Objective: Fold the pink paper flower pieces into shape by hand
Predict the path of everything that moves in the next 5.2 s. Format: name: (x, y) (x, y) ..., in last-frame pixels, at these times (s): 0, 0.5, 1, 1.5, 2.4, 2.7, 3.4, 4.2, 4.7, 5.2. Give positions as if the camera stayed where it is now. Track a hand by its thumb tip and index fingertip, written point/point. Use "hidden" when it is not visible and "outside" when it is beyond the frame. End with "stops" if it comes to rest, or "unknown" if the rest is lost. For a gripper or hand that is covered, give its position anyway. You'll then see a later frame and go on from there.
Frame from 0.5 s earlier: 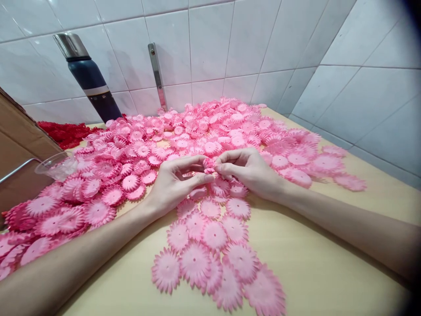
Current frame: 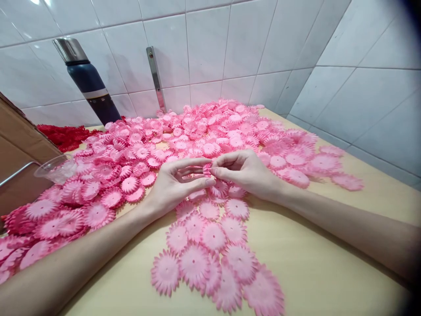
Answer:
left hand: (213, 187)/(212, 162) (205, 169)/(198, 153) (212, 185)/(208, 162) (213, 183)/(206, 166) (208, 179)/(204, 160) (210, 182)/(209, 165) (210, 184)/(213, 167) stops
right hand: (209, 177)/(211, 177) (215, 169)/(217, 172) (211, 170)/(214, 173) (216, 168)/(222, 172) (214, 165)/(214, 170) (213, 168)/(209, 173) (209, 172)/(208, 174) stops

